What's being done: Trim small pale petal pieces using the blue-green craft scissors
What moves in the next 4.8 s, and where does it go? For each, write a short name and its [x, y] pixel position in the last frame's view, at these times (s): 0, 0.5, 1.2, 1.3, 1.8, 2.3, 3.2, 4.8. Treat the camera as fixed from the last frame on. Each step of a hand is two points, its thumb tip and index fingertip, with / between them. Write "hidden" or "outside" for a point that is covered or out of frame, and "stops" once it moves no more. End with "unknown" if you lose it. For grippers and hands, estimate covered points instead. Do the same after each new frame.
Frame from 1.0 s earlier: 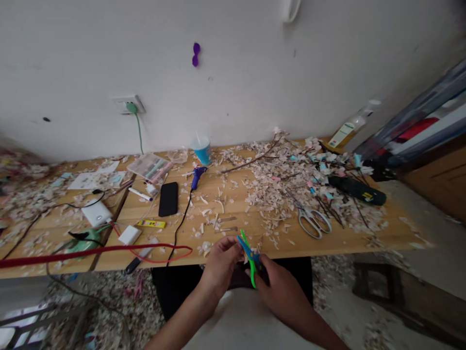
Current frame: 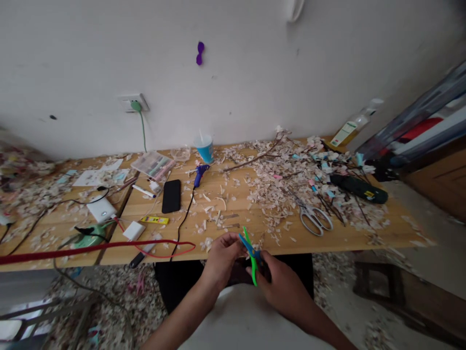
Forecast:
blue-green craft scissors: [251, 253] [252, 253] [256, 254] [255, 254] [255, 254] [258, 255] [258, 258] [264, 260]
left hand: [248, 241]/[245, 241] [247, 240]/[244, 242] [249, 236]/[246, 237] [250, 238]/[247, 237] [252, 240]/[250, 240] [250, 241]/[248, 242] [247, 245]/[244, 245] [257, 209]/[262, 201]
right hand: [253, 270]/[255, 267] [253, 268]/[255, 267] [255, 268]/[257, 268] [255, 270]/[258, 270] [258, 270]/[259, 269] [264, 270]/[263, 269] [263, 270]/[262, 272] [273, 264]/[266, 260]

